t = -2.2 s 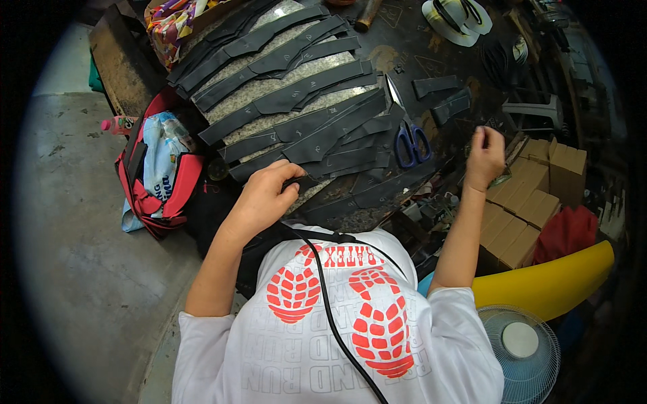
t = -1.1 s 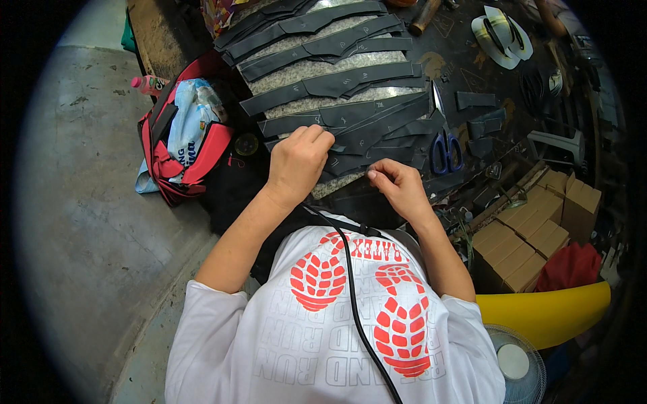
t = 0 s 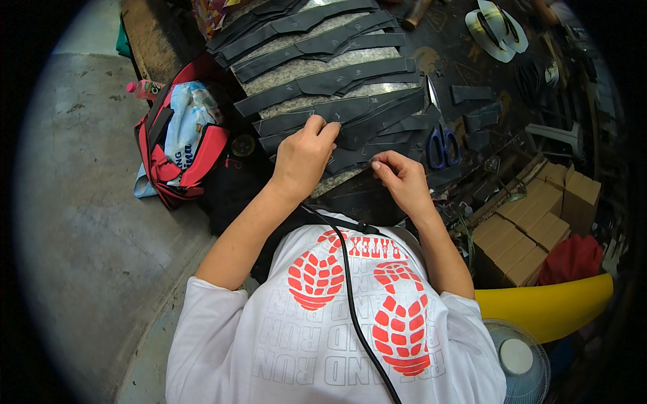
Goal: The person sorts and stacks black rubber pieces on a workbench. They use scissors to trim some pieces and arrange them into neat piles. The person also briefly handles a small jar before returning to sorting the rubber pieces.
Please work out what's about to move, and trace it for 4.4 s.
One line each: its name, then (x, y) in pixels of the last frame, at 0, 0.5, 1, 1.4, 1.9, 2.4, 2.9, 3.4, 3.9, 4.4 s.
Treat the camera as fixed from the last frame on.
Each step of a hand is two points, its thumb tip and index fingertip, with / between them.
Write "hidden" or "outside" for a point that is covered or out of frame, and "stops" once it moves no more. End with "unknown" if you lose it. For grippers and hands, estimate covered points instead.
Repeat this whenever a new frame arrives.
amber jar with gold lid: outside outside outside outside outside outside outside outside (412, 18) (363, 59)
black rubber piece with glued end: (344, 136) (334, 138) (341, 149) (356, 136) (347, 142) (342, 140) (339, 126) (314, 144) stops
short angled black rubber piece: (389, 116) (367, 133) (381, 128) (400, 121) (398, 118) (389, 117) (390, 117) (384, 125) stops
left hand: (331, 146)/(336, 128) (342, 148)/(339, 136) (348, 155)/(348, 146) (351, 142)/(352, 122) (347, 144)/(349, 132) (340, 141)/(340, 126) (334, 130)/(333, 107) (389, 5)/outside (418, 41)/(432, 6) (370, 61)/(359, 39)
right hand: (373, 163)/(372, 162) (372, 159)/(361, 160) (379, 146)/(384, 137) (400, 140)/(404, 128) (390, 130)/(395, 117) (381, 132)/(387, 121) (402, 103)/(417, 101) outside (389, 45)/(407, 14) (334, 94)/(356, 46)

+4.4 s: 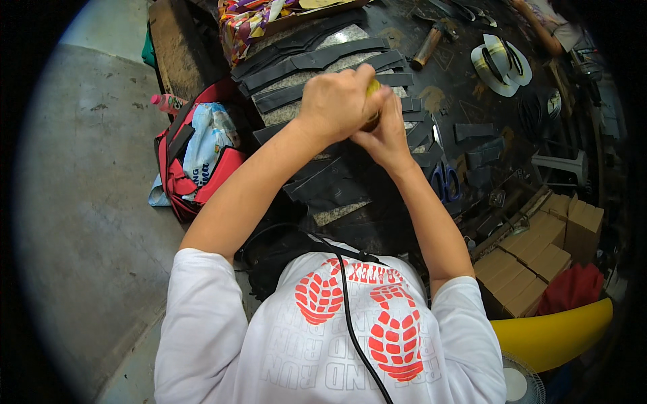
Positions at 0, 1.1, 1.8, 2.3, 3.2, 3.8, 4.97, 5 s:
amber jar with gold lid: (371, 101) (359, 97) (367, 93) (377, 92) (408, 29) (410, 39) stops
black rubber piece with glued end: (323, 180) (323, 180) (323, 180) (323, 180) (323, 180) (344, 171) (338, 170) (338, 169)
left hand: (379, 101)/(370, 80) (364, 54)/(352, 61) (379, 75)/(359, 61) (385, 88)/(376, 53) (332, 159)/(324, 151) (338, 173)/(336, 154) (343, 184)/(343, 169) (342, 184)/(343, 167)
right hand: (345, 130)/(367, 86) (378, 83)/(368, 82) (403, 96)/(383, 92) (373, 122)/(416, 66) (396, 41)/(441, 15) (412, 60)/(451, 32) (446, 186)/(465, 156) (445, 187)/(464, 157)

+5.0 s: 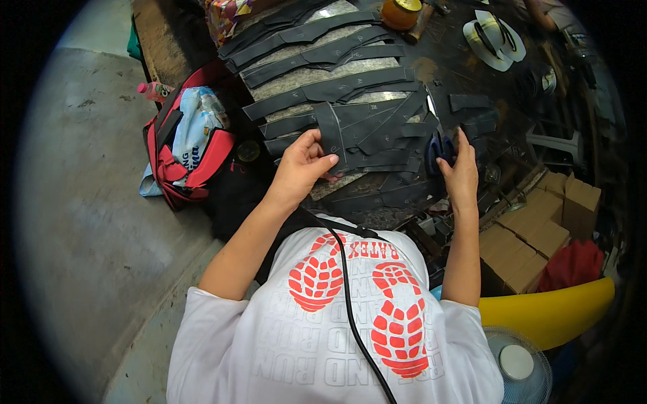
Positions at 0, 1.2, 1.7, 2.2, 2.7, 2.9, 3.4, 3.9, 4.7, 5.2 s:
blue-handled scissors: (437, 129) (348, 167) (320, 169) (308, 171) (298, 171) (294, 169) (289, 166) (279, 166) (269, 168) (267, 168)
black rubber piece with glued end: (332, 137) (280, 110) (245, 125) (225, 132) (216, 142) (210, 131) (205, 137) (205, 149) (218, 153) (217, 157)
left hand: (336, 156)/(336, 139) (309, 125)/(287, 83) (289, 142)/(250, 96) (277, 149)/(234, 107) (248, 144)/(217, 106) (258, 149)/(210, 109) (261, 157)/(211, 119) (258, 159)/(204, 122) (265, 166)/(218, 129) (263, 170)/(216, 134)
right hand: (442, 159)/(460, 128) (354, 210)/(359, 130) (333, 213)/(333, 131) (324, 216)/(323, 143) (324, 217)/(322, 138) (316, 214)/(318, 132) (314, 216)/(314, 139) (305, 213)/(307, 127) (296, 209)/(299, 124) (298, 211)/(298, 127)

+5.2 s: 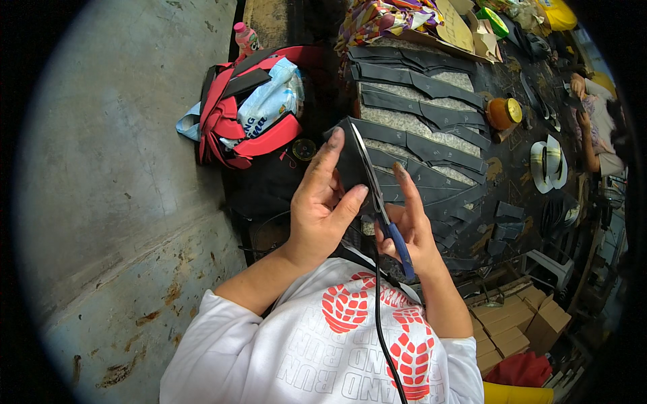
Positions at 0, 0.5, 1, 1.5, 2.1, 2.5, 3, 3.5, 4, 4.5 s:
blue-handled scissors: (378, 198) (379, 193) (374, 187) (433, 187) (490, 217) (499, 219) (522, 230) stops
black rubber piece with glued end: (350, 164) (351, 167) (349, 171) (337, 170) (388, 182) (404, 200) (419, 209) (422, 212) (424, 212) (445, 202)
short angled black rubber piece: (453, 205) (453, 205) (453, 205) (453, 205) (453, 205) (453, 205) (453, 205) (453, 205) (453, 205) (466, 199)
left hand: (359, 192)/(336, 132) (359, 196)/(338, 136) (355, 196)/(336, 137) (339, 175)/(325, 126) (375, 181)/(380, 147) (396, 198)/(408, 190) (420, 209)/(424, 203) (421, 209)/(423, 204) (416, 211)/(418, 203) (427, 210)/(444, 194)
right hand: (371, 245)/(393, 167) (370, 239)/(391, 164) (364, 229)/(386, 156) (405, 203)/(441, 159) (475, 230)/(502, 220) (479, 226)/(491, 213) (436, 223)/(437, 204) (439, 232)/(442, 214) (457, 222)/(469, 208) (446, 221)/(468, 208)

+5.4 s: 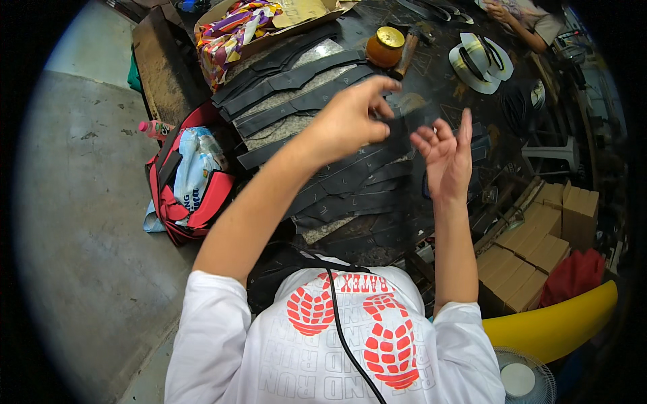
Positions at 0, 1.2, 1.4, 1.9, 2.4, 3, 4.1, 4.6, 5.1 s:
black rubber piece with glued end: (394, 127) (349, 92) stops
short angled black rubber piece: (421, 117) (397, 87) stops
stack of black rubber strips: (278, 151) (278, 151) (278, 151) (330, 129) (327, 127) (328, 126) (331, 123) (319, 135) (322, 127)
long black rubber strip: (388, 229) (388, 229) (388, 229) (388, 229) (388, 229) (388, 229) (388, 229) (409, 231) (370, 116)
left hand: (384, 133)/(396, 93) (284, 142)/(283, 126) (280, 157)/(280, 142) (314, 137)/(315, 129) (310, 127)/(309, 122) (319, 130)/(317, 121) (315, 130)/(315, 123) (357, 211)/(366, 180) (303, 136)/(303, 119)
right hand: (462, 128)/(463, 108) (381, 40)/(386, 31) (381, 37)/(384, 22) (380, 100)/(389, 61) (453, 160)/(470, 138) (459, 192)/(477, 174) (432, 217)/(449, 191) (404, 241)/(392, 213) (359, 115)/(354, 90)

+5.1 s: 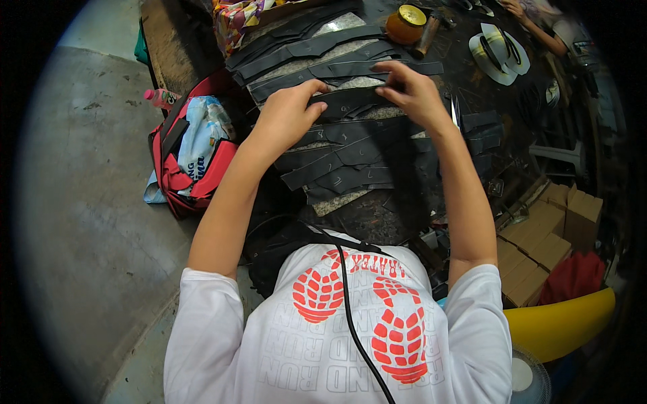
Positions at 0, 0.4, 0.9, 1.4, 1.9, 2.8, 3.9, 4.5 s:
long black rubber strip: (389, 94) (375, 97) (361, 107) (358, 109) (362, 112) hidden (344, 113) (344, 113)
long black rubber strip marked 7: (352, 154) (352, 154) (352, 154) (352, 154) (352, 154) (352, 154) (376, 160) (381, 169)
left hand: (320, 108)/(321, 91) (330, 116)/(333, 100) (336, 106)/(335, 94) (334, 101)/(331, 92) (331, 116)/(338, 100) (322, 97)/(323, 84) (332, 165)/(336, 149) (318, 169)/(320, 153)
right hand: (378, 91)/(375, 66) (373, 101)/(362, 76) (378, 93)/(370, 70) (379, 99)/(373, 70) (375, 107)/(377, 69) (495, 145)/(524, 143) (427, 150)/(462, 137) (438, 164)/(466, 147)

